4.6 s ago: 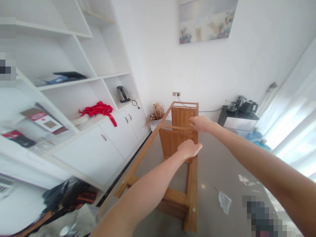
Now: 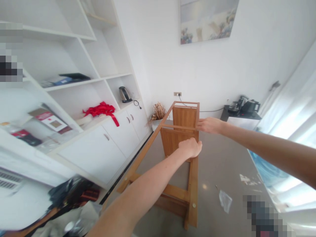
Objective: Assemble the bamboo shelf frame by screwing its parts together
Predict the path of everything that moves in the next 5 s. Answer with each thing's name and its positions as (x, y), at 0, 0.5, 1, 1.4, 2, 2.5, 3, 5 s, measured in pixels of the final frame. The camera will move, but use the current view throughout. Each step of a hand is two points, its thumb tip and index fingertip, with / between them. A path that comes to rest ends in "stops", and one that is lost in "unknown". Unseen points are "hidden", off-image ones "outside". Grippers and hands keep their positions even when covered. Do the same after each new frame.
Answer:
small metal hex key: (197, 128) (191, 126) (198, 124) (199, 128) (197, 129) (197, 130) (197, 130) (189, 121)
right hand: (202, 129)/(201, 131) (199, 130)/(198, 130) (199, 124)/(200, 126) (200, 128)/(201, 129) (201, 125)/(198, 127) (199, 129)/(200, 131) (199, 128)/(198, 130) (190, 120)/(190, 122)

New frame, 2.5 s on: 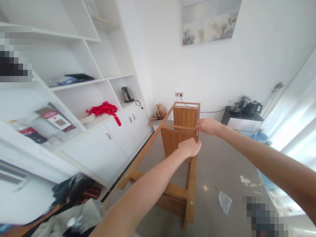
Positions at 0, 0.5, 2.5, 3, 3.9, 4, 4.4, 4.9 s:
small metal hex key: (197, 130) (197, 130) (189, 121) (161, 121) (156, 124) (156, 124) (152, 120) (156, 126)
left hand: (200, 141)/(194, 145) (200, 141)/(194, 145) (202, 140)/(193, 147) (157, 133)/(154, 134) (154, 135)/(153, 134) stops
right hand: (199, 129)/(200, 132) (199, 128)/(198, 130) (190, 120)/(190, 123) (160, 122)/(162, 123) (156, 123)/(158, 124) (156, 123)/(158, 124) (156, 124)/(158, 124) (155, 123)/(157, 126)

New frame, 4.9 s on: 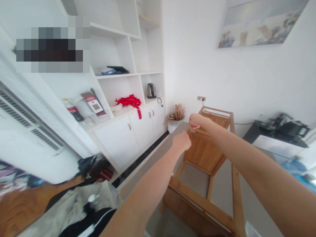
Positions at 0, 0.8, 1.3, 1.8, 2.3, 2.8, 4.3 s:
small metal hex key: (192, 128) (255, 219) outside outside outside outside outside
left hand: (188, 139)/(185, 136) (230, 178)/(223, 180) (240, 210)/(223, 220) (237, 208)/(222, 217) (236, 204)/(232, 210) outside outside
right hand: (191, 125)/(192, 129) (263, 219)/(263, 230) outside outside outside outside outside

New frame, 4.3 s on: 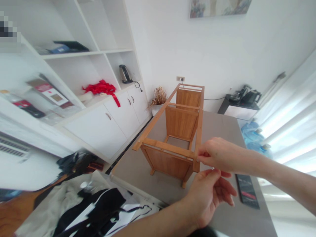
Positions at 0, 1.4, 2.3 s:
left hand: (219, 170)/(231, 179) (218, 170)/(230, 181) (218, 167)/(228, 185)

